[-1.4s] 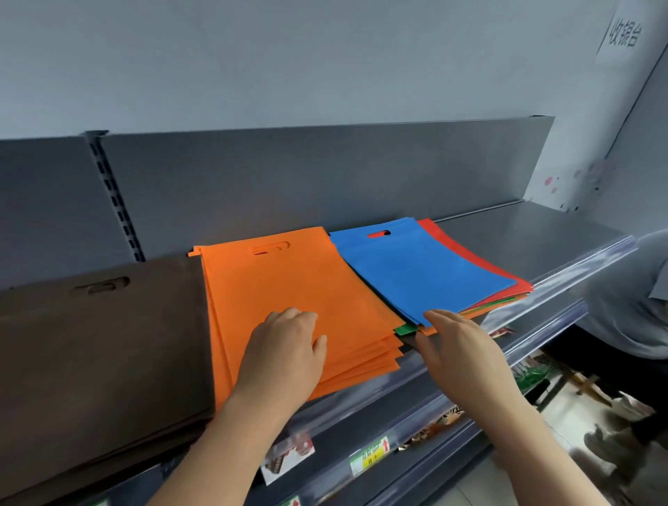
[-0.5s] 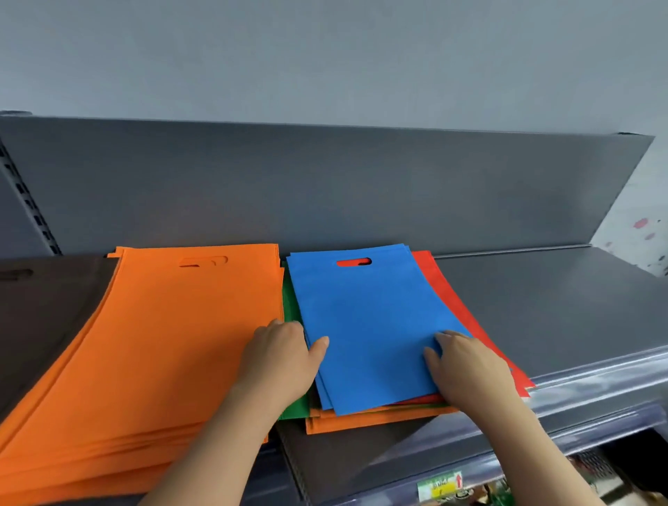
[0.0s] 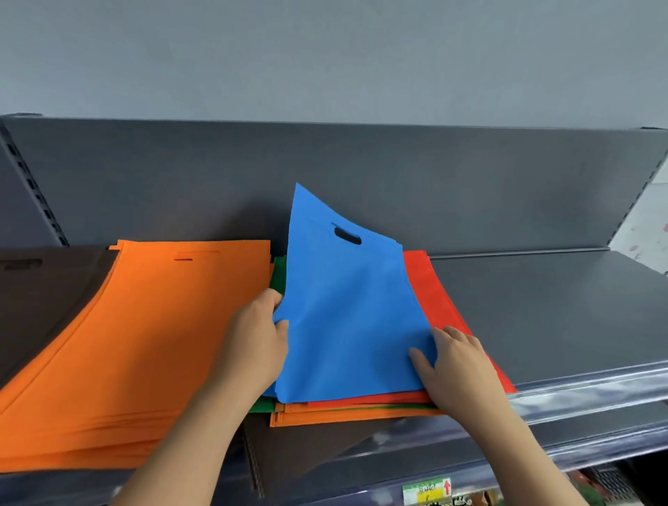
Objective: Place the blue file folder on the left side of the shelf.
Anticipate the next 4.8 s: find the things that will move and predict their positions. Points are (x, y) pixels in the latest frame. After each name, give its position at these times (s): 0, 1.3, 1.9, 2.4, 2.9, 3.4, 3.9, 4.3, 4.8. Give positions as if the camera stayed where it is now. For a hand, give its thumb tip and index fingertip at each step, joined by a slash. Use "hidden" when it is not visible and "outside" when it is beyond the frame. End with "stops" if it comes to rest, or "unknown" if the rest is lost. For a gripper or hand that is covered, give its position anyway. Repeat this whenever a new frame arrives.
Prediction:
blue fabric folder bags: (350, 313) (90, 329) outside outside outside outside outside outside outside
left hand: (281, 314)/(283, 299) outside outside outside outside outside outside outside outside
right hand: (413, 343)/(427, 345) (218, 322)/(201, 300) outside outside outside outside outside outside outside

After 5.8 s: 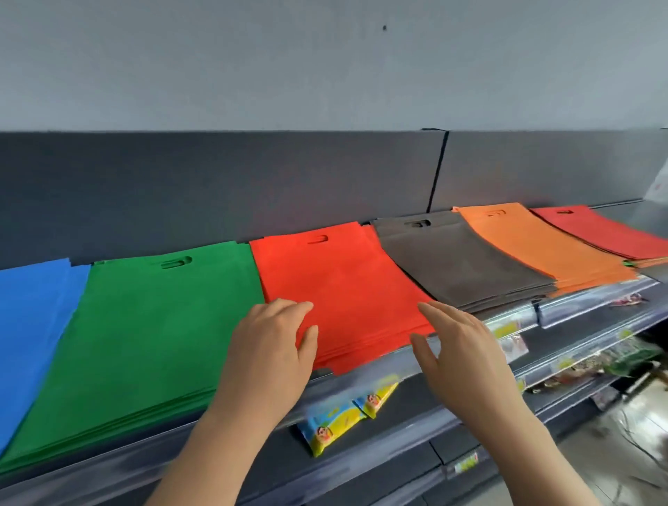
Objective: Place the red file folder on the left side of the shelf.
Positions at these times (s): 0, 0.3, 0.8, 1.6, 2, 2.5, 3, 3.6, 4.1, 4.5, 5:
red fabric folder bags: (600, 230) (600, 230) (600, 230) (600, 230) (600, 230) (603, 238) (595, 235) (572, 240) (555, 233) (505, 244) (432, 265)
left hand: (316, 322)/(314, 297) (421, 309)/(413, 290) (517, 259)/(507, 245) (594, 231)/(579, 222) (623, 241)/(600, 241) (616, 240)/(610, 234) (624, 237)/(607, 227) (605, 243)/(591, 229) (591, 234)/(569, 217) (543, 245)/(526, 220) (468, 274)/(440, 247)
right hand: (415, 341)/(421, 309) (518, 324)/(517, 293) (573, 278)/(574, 258) (630, 242)/(626, 236) (649, 245)/(654, 254) (657, 246)/(667, 254) (661, 245)/(651, 245) (646, 245)/(639, 230) (645, 230)/(633, 218) (597, 235)/(585, 222) (529, 247)/(514, 234)

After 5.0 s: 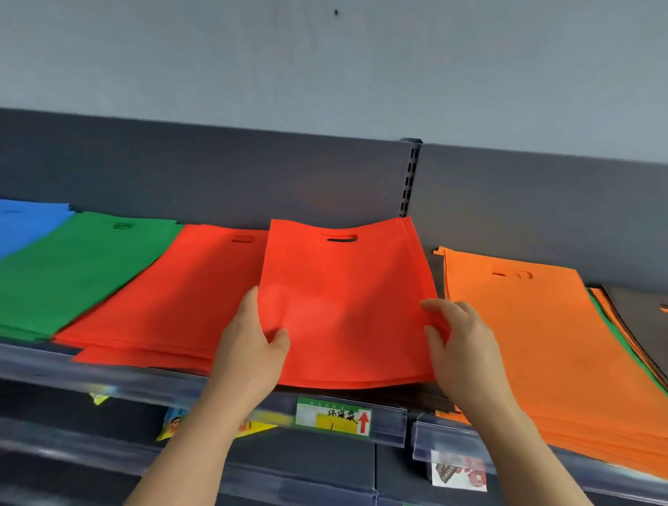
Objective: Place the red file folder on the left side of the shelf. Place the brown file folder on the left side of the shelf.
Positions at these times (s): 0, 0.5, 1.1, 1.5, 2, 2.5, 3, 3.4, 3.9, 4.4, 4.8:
red fabric folder bags: (344, 306) (250, 298) (238, 300) (234, 283) stops
brown fabric folder bags: (644, 323) (644, 323) (644, 323) (644, 323) (644, 323) (644, 323) (644, 323) (644, 323) outside outside outside
left hand: (284, 325)/(266, 279) (155, 305)/(136, 266) (133, 297)/(128, 270) (201, 282)/(210, 262) (385, 324)/(385, 299) (547, 344)/(536, 314) outside outside/(667, 365) outside/(648, 336) outside/(665, 336) outside/(665, 337)
right hand: (432, 327)/(418, 300) (294, 310)/(298, 280) (245, 315)/(266, 318) (314, 318)/(338, 297) (509, 374)/(526, 349) outside outside outside outside outside outside

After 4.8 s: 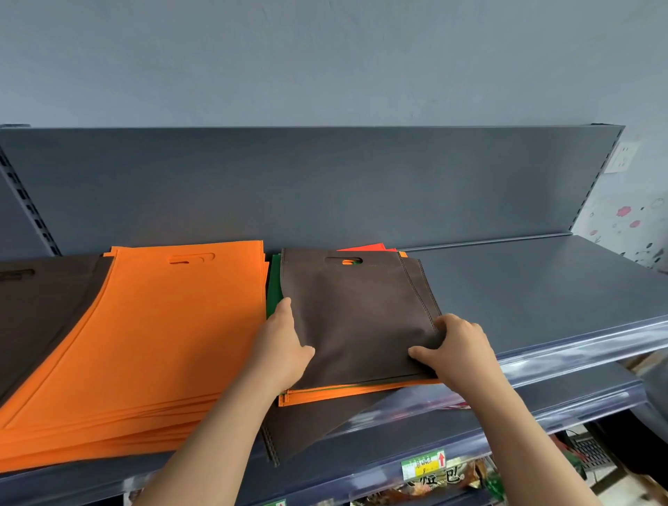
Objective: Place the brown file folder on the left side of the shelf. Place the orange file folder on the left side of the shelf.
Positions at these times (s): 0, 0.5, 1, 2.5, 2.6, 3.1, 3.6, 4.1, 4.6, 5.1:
brown fabric folder bags: (357, 316) (368, 320) (390, 309) (5, 344) (2, 345) outside stops
orange fabric folder bags: (339, 390) (339, 390) (339, 390) (339, 390) (339, 390) (339, 390) (339, 390) (357, 324) (339, 286) (206, 315)
left hand: (311, 343)/(286, 291) (324, 344)/(299, 292) (330, 324)/(299, 304) outside outside outside (207, 327)/(212, 319) (316, 339)/(294, 321) (279, 291)/(280, 265) (113, 322)/(117, 293)
right hand: (406, 347)/(429, 332) (438, 351)/(456, 325) (473, 337)/(467, 328) outside/(18, 342) outside/(15, 355) (28, 362)/(74, 324) (334, 337)/(349, 330) (394, 345)/(396, 357) (401, 316)/(414, 309) (285, 322)/(297, 279)

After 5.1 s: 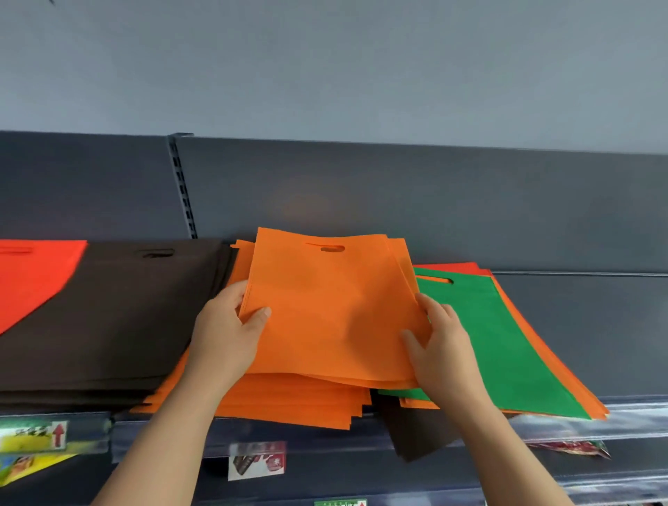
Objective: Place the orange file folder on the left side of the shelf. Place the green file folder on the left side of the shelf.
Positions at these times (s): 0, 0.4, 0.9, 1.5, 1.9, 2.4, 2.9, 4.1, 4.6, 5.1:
orange fabric folder bags: (332, 311) (289, 317) stops
green fabric folder bags: (485, 339) (485, 339) (485, 339) (542, 331) (558, 335) (563, 341) (575, 294) outside outside outside
left hand: (266, 306)/(270, 282) (217, 320)/(205, 292) (382, 333)/(374, 319) (440, 341)/(406, 332) (461, 355)/(431, 340) (455, 348)/(431, 323) (431, 311)/(430, 278) outside outside outside
right hand: (405, 327)/(416, 289) (361, 337)/(373, 320) (468, 357)/(482, 349) (516, 357)/(517, 346) (539, 360)/(544, 337) (533, 367)/(532, 345) (556, 337)/(560, 319) (143, 350)/(145, 326) outside outside

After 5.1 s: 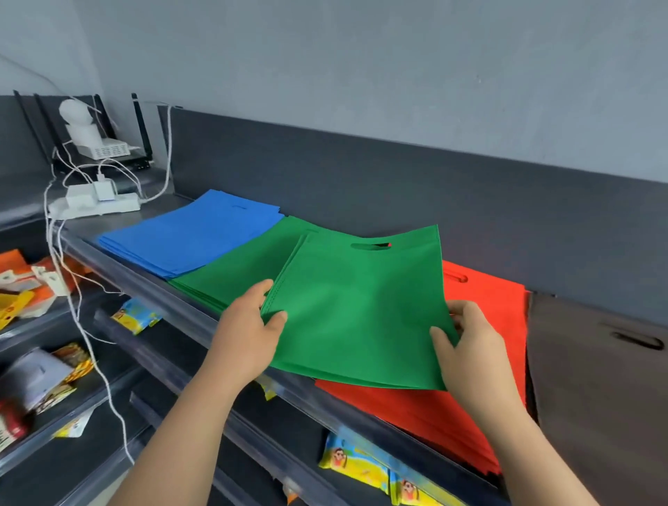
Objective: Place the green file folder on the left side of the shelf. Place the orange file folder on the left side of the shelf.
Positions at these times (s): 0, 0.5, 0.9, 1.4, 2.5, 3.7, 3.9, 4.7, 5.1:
green fabric folder bags: (360, 308) (270, 266) (262, 262) (249, 257) hidden hidden hidden hidden hidden
left hand: (284, 310)/(271, 271) (223, 259)/(223, 234) (219, 261)/(222, 250) (315, 298)/(322, 275) outside unknown
right hand: (437, 329)/(437, 309) (333, 302)/(345, 287) (314, 301)/(326, 301) (394, 358)/(424, 341) outside unknown

